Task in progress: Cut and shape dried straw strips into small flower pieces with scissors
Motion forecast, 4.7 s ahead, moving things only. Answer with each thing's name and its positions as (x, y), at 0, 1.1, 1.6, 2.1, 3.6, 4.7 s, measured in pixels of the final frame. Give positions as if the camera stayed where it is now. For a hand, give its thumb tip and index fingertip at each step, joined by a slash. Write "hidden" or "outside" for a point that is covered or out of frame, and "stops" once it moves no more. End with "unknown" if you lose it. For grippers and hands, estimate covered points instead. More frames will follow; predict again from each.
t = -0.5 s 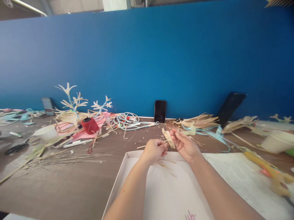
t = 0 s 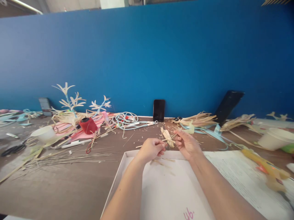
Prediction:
left hand: (165, 145)/(166, 148) (167, 145)/(167, 146) (163, 148)/(163, 150) (163, 147)/(161, 147) (164, 148)/(162, 146) (159, 147)/(157, 147)

